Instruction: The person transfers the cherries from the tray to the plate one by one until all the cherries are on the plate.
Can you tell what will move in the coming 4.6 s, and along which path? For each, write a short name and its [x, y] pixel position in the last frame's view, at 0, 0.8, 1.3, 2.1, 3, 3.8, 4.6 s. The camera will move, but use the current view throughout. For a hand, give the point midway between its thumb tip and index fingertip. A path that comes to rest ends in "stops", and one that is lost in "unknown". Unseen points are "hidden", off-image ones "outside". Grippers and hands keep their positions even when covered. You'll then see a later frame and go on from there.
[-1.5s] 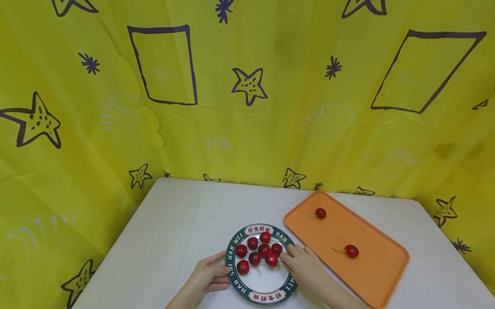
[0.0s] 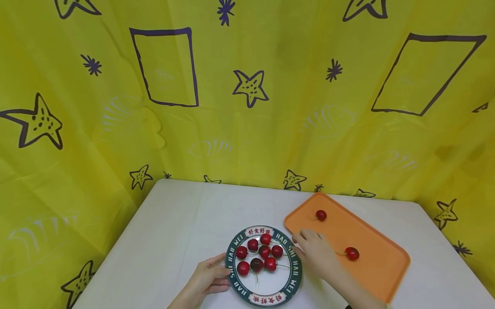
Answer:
red cherry with stem: [352, 253] hidden hidden [349, 254] [352, 253] [344, 254] [330, 241]
right hand: [297, 247] [336, 253] [341, 258] [352, 256] [359, 259] [357, 260] [342, 249]

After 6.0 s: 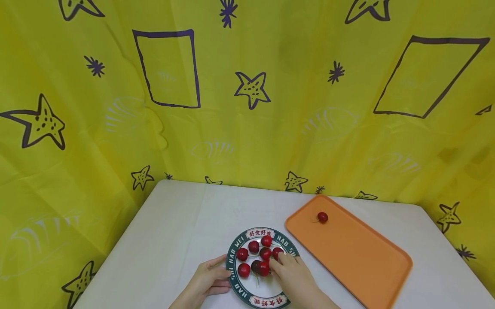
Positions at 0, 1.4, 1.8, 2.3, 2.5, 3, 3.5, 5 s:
red cherry with stem: [263, 269] [257, 280] stops
right hand: [274, 275] [267, 283] [286, 252] [317, 224] [319, 224] [323, 227] [334, 222] [332, 216]

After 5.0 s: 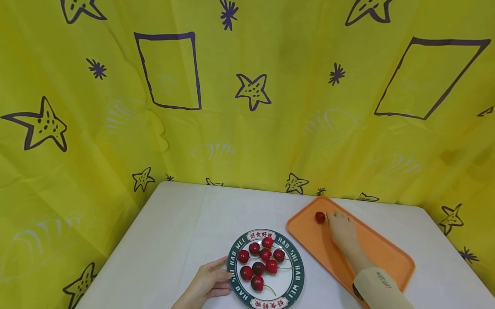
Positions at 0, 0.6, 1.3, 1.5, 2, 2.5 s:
red cherry with stem: [320, 217] [307, 211] [285, 246] [277, 264] [275, 280] hidden
right hand: [333, 218] [321, 217] [298, 254] [290, 270] [286, 287] unknown

